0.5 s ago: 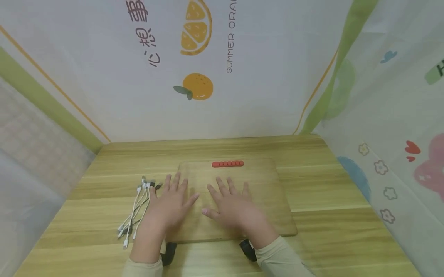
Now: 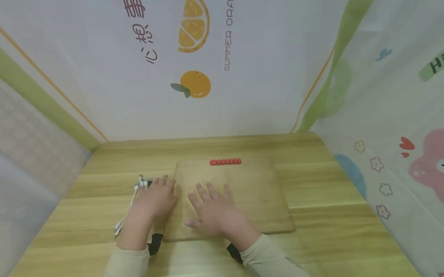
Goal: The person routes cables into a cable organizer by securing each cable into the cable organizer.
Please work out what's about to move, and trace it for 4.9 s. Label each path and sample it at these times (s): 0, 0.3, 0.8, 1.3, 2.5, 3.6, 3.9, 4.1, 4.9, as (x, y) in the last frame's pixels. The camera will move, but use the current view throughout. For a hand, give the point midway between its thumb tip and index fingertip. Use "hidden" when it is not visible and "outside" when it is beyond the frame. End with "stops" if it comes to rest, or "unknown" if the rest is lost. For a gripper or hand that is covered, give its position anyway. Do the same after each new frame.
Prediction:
short white USB cable: (143, 209) (143, 209) (143, 209) (143, 209) (143, 209) (145, 205) (146, 204) (145, 205) (161, 189)
left hand: (172, 189) (157, 184) (144, 180) (143, 183) (139, 186) (141, 185) (140, 185) (139, 181) (157, 163)
right hand: (182, 208) (173, 215) (153, 227) (145, 238) (133, 250) (129, 246) (128, 247) (130, 247) (151, 227)

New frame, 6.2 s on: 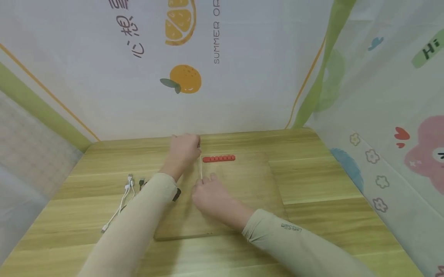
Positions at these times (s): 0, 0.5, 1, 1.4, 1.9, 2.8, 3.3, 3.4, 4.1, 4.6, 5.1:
short white USB cable: (201, 171) (210, 171) (211, 171) (211, 172) (211, 173) (211, 173) (211, 173) (211, 173) stops
left hand: (194, 150) (205, 152) (207, 154) (207, 153) (209, 154) (208, 153) (201, 149) (197, 147) (166, 148) (153, 167) (139, 175)
right hand: (196, 195) (205, 192) (205, 193) (206, 193) (206, 198) (207, 200) (205, 198) (203, 198) (182, 207) (171, 214) (150, 228)

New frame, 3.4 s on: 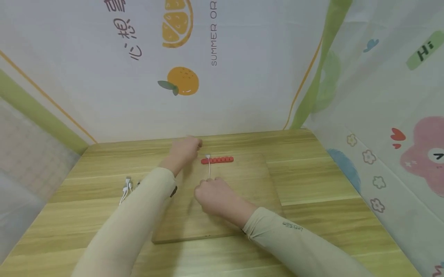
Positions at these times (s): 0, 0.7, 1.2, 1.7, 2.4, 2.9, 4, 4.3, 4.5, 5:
left hand: (195, 149) (164, 149) (151, 169) (137, 177) (119, 176) unknown
right hand: (201, 200) (180, 209) (169, 216) (148, 230) (111, 249) (115, 261) (110, 260) (110, 262) (112, 261) (112, 253)

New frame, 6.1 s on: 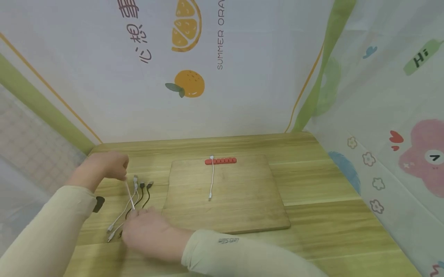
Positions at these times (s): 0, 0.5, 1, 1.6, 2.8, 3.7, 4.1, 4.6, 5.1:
short white USB cable: (130, 196) (144, 187) (165, 175) (182, 166) (215, 166) (217, 174) stops
left hand: (119, 175) (129, 167) (150, 154) (168, 142) (208, 149) (211, 156) stops
right hand: (132, 233) (145, 221) (165, 210) (183, 198) (212, 196) (220, 202) (218, 203) (220, 201) (219, 196)

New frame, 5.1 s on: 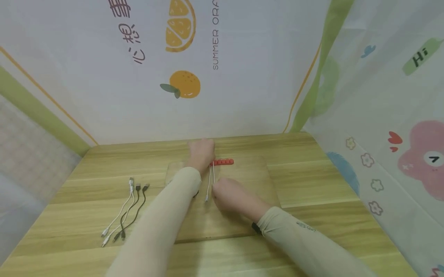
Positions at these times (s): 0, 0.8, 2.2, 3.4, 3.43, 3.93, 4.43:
left hand: (208, 155) (207, 154) (197, 145) (132, 161) (130, 162) (124, 180) (121, 182)
right hand: (215, 199) (215, 197) (203, 198) (179, 207) (179, 207) (171, 218) (145, 237)

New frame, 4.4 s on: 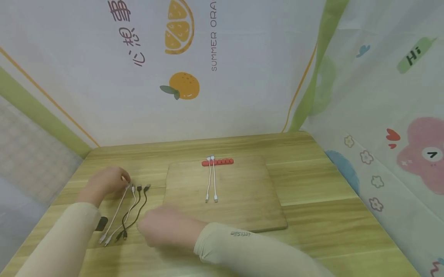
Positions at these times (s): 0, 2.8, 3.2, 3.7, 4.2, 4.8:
short white USB cable: (117, 212) (108, 215) (114, 205) (132, 180) (159, 157) (201, 152)
right hand: (147, 237) (101, 264) (109, 249) (131, 212) (161, 186) (195, 180)

